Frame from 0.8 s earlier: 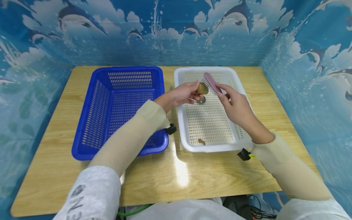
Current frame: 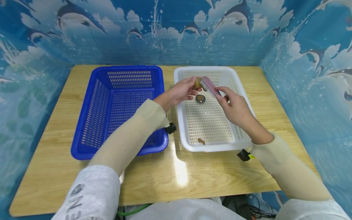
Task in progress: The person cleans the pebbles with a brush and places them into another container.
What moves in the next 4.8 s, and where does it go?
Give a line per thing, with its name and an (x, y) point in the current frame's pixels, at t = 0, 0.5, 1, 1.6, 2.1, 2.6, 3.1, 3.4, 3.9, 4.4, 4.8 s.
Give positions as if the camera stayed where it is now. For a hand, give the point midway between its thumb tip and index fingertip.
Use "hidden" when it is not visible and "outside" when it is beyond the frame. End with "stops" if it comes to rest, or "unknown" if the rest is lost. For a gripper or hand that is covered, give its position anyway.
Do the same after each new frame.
yellowish-brown pebble: (198, 84) (202, 86) (200, 85) (199, 83) (203, 87) (201, 85) (205, 89) (204, 87) (203, 85) (205, 88) (206, 91)
left hand: (199, 80) (202, 83) (202, 81) (198, 80) (203, 83) (201, 82) (205, 86) (203, 85) (202, 83) (204, 86) (206, 88)

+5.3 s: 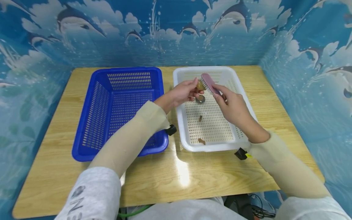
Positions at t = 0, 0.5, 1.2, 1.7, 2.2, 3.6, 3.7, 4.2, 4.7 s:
left hand: (201, 83) (205, 87) (204, 83) (204, 87) (204, 89) (205, 91) (204, 90) (204, 90) (205, 94)

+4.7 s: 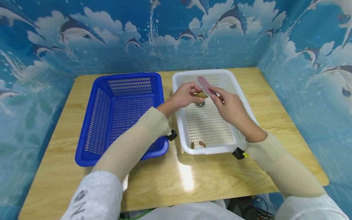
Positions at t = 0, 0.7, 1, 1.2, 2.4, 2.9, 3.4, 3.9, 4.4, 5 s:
yellowish-brown pebble: (202, 95) (201, 90) (202, 90) (202, 90) (195, 94) (198, 92) (199, 94) (200, 97) (198, 90) (198, 92)
left hand: (203, 97) (201, 92) (202, 90) (202, 88) (196, 89) (201, 94) (202, 94) (199, 94) (200, 87) (199, 85)

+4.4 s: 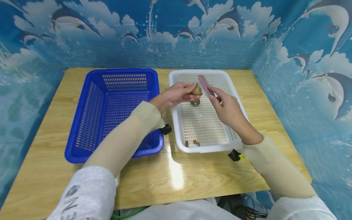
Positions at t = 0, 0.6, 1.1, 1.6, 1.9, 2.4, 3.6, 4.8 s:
pink scrub brush: (206, 86) (205, 84) (206, 84) (208, 86) (206, 89) (209, 90) (207, 100) (208, 101)
yellowish-brown pebble: (196, 90) (196, 92) (199, 93) (200, 92) (200, 96) (202, 98) (127, 77) (113, 96)
left hand: (198, 87) (197, 84) (199, 88) (199, 90) (199, 93) (200, 95) (126, 77) (110, 93)
right hand: (208, 90) (207, 87) (209, 88) (211, 89) (209, 93) (212, 94) (210, 104) (213, 106)

